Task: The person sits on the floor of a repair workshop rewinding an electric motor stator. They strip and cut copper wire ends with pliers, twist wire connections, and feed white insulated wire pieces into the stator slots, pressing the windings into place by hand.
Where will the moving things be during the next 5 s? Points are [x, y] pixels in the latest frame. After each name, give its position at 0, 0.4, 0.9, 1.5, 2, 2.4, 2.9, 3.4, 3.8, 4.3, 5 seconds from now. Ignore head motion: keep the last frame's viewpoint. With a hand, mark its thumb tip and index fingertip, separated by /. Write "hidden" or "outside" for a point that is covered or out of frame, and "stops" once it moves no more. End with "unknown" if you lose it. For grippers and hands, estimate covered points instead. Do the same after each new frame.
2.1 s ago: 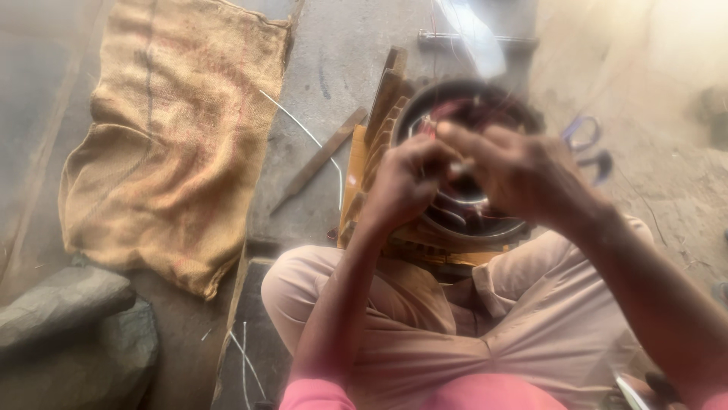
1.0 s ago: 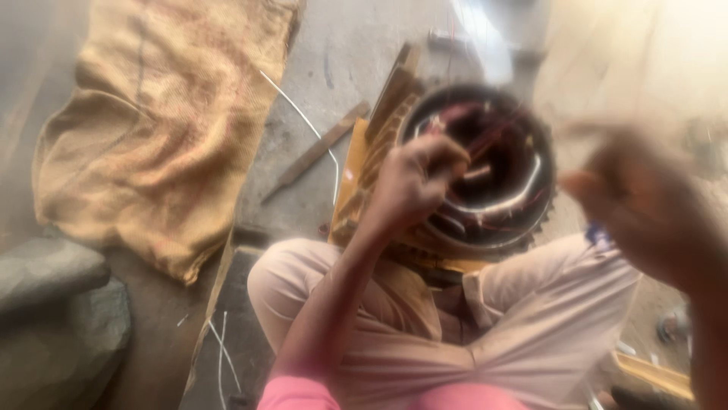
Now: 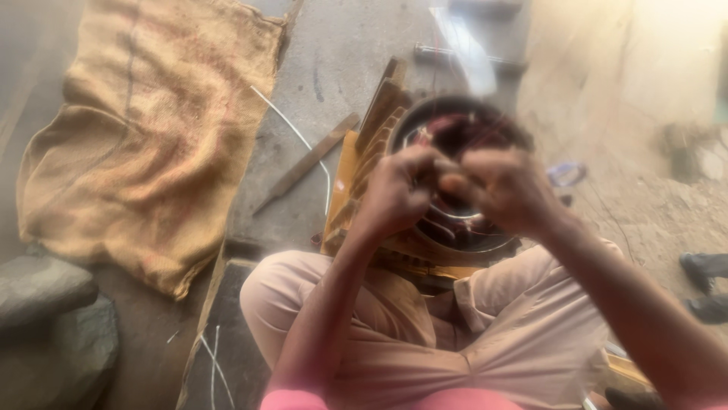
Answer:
blue-handled scissors: [529, 177] [537, 113] [549, 116] [550, 166] [496, 268] [530, 277] [496, 212] [541, 195] [546, 148] [481, 266] [473, 227]
twisted copper wire lead: [444, 177] [455, 184] [453, 191] [445, 183] [450, 183] [448, 187] [431, 184] [449, 190] [447, 196] [444, 191] [422, 183]
left hand: [434, 181]/[447, 178] [440, 182]/[452, 181] [437, 180]/[450, 182] [426, 186]/[439, 189] [425, 183]/[433, 185] [424, 185]/[429, 187] [423, 182]/[429, 187] [423, 185]/[435, 186] [425, 184]/[435, 190] [420, 187]/[431, 190] [414, 185]/[423, 186]
right hand: [460, 181]/[471, 181] [461, 185]/[491, 155] [461, 170]/[498, 159] [478, 199]/[451, 198] [472, 231]/[478, 184] [515, 206]/[518, 172] [455, 176]/[440, 168] [463, 185]/[471, 193] [455, 199]/[484, 193] [459, 228]/[452, 192] [437, 195]/[433, 176]

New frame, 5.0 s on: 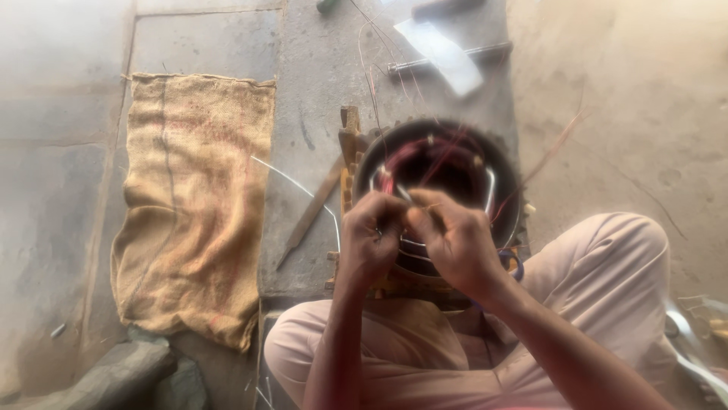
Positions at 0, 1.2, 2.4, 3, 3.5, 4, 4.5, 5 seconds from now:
blue-handled scissors: [466, 239] [533, 149] [514, 213] [528, 194] [541, 182] [508, 230] [476, 276] [481, 265]
twisted copper wire lead: [406, 208] [440, 230] [443, 212] [444, 205] [445, 193] [437, 192] [439, 195] [441, 198]
left hand: [400, 212]/[408, 211] [415, 228]/[425, 229] [424, 209]/[424, 217] [425, 209]/[437, 208] [429, 206]/[436, 205] [426, 203]/[436, 201] [435, 195]/[430, 202] [433, 196]/[430, 202]
right hand: [422, 217]/[415, 198] [453, 223]/[474, 207] [450, 245]/[429, 198] [456, 199]/[484, 208] [456, 199]/[489, 197] [458, 211]/[443, 194] [458, 207]/[454, 186] [464, 201]/[458, 198]

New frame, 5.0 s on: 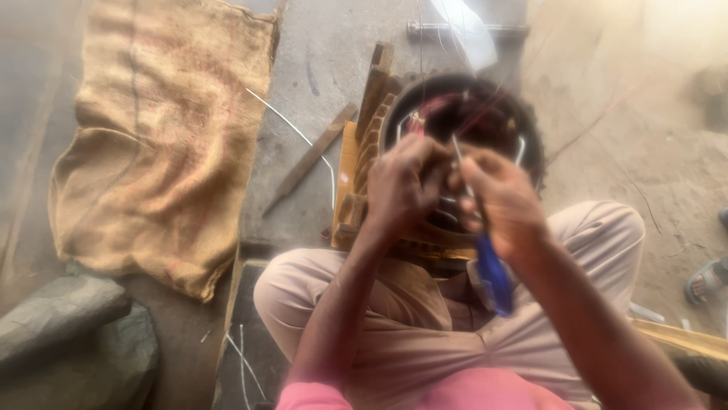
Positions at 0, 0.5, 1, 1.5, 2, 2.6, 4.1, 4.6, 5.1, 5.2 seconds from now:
blue-handled scissors: [480, 233] [491, 236] [483, 233] [475, 230] [482, 245] hidden [569, 374] [552, 348] [542, 367] [543, 361]
right hand: [476, 169]/[468, 166] [477, 179]/[466, 155] [475, 173]/[462, 160] [466, 174]/[459, 159] [483, 167]/[476, 168] [509, 155]/[510, 144] [596, 302]/[575, 309] [553, 278]/[536, 283] [548, 287]/[526, 293] [554, 288]/[534, 295]

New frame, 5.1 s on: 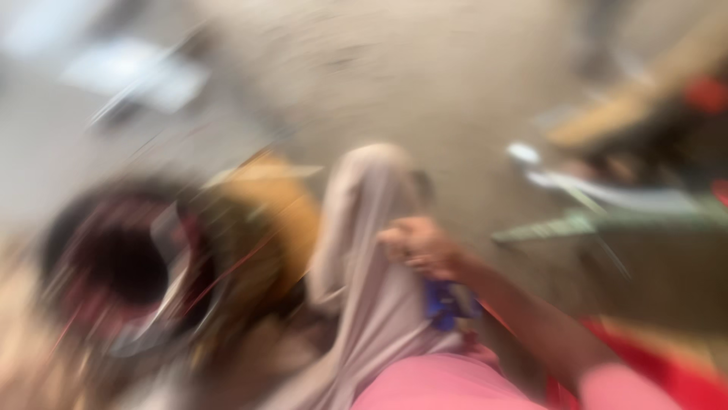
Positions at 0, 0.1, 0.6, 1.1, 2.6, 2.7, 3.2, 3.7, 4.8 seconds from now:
blue-handled scissors: [438, 290] [441, 281] [448, 253] [442, 261] [444, 252] [443, 252] [442, 254] [445, 253] [273, 312]
long thin copper wire lead: [193, 160] [193, 160] [193, 160] [193, 160] [123, 171] [109, 175] [103, 202] hidden hidden
left hand: [50, 347]/[47, 326] [30, 369]/[28, 347] outside outside [157, 187]/[160, 172] [146, 190]/[149, 177] [110, 177]/[137, 192] [109, 146]/[122, 143] [249, 352]/[258, 344]
right hand: [399, 219]/[386, 240] [408, 213]/[398, 232] [410, 204]/[404, 214] [401, 212]/[397, 218] [408, 201]/[400, 208] [406, 201]/[399, 209] [405, 202]/[397, 210] [408, 199]/[401, 207] [307, 323]/[287, 304]

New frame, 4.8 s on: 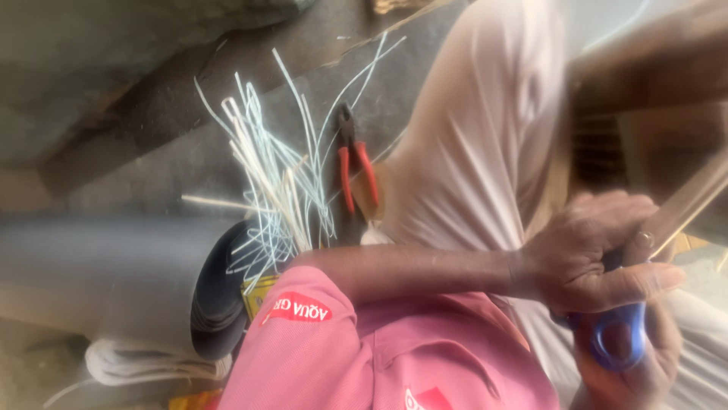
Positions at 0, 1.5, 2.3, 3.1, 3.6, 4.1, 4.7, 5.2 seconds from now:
blue-handled scissors: [643, 268] [359, 193] [365, 189] [337, 205] [334, 201] [357, 153] [399, 133] [399, 133]
long white insulation sleeve: hidden [289, 107] [301, 122] [225, 69] [238, 64] [283, 66] [333, 115] outside
short white insulation sleeve: hidden hidden hidden [211, 91] [205, 97] [232, 65] [305, 76] outside
left hand: [670, 281]/[635, 261] [325, 117]/[323, 112] [337, 123]/[331, 120] [253, 126]/[254, 121] [238, 123]/[238, 119] [280, 120]/[290, 124] [330, 127]/[336, 125] [704, 248]/[723, 227]
right hand: [637, 323]/[631, 275] [385, 195]/[347, 205] [369, 207]/[355, 201] [353, 199]/[322, 222] [338, 212]/[326, 221] [317, 180]/[342, 136] [348, 189]/[352, 157] outside

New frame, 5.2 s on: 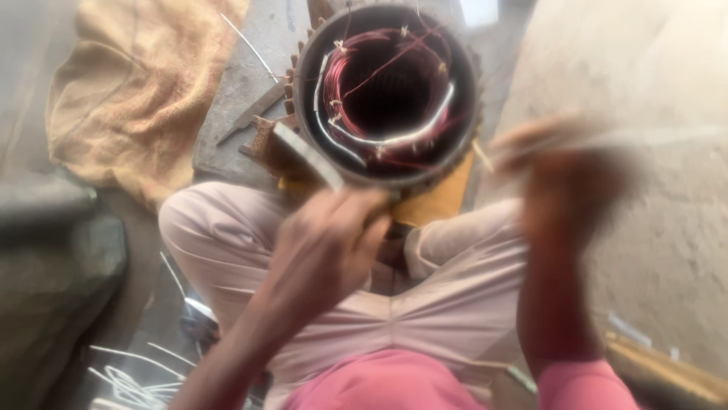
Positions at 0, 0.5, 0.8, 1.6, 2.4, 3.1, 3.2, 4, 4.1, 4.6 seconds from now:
long thin copper wire lead: hidden [530, 93] [521, 84] [501, 114] [492, 106] [534, 96] [534, 96] [552, 95] [552, 94] [558, 92]
long white insulation sleeve: [643, 137] [689, 39] [657, 46] [646, 69] [669, 56] [640, 82] stops
short white insulation sleeve: [321, 169] [398, 75] [448, 30] [435, 79] [419, 67] [459, 70] [476, 68] [498, 70] stops
left hand: [379, 223]/[375, 204] [449, 105]/[452, 111] [482, 76]/[483, 85] [478, 116]/[479, 129] [472, 111]/[457, 122] [523, 96]/[527, 106] [520, 100]/[522, 109] [537, 100]/[542, 102] stops
right hand: [570, 132]/[531, 140] [654, 48]/[645, 48] [576, 59]/[575, 74] [579, 66]/[576, 81] [643, 66]/[637, 73] [587, 88]/[591, 85] [589, 85]/[593, 85] [597, 83]/[602, 91] stops

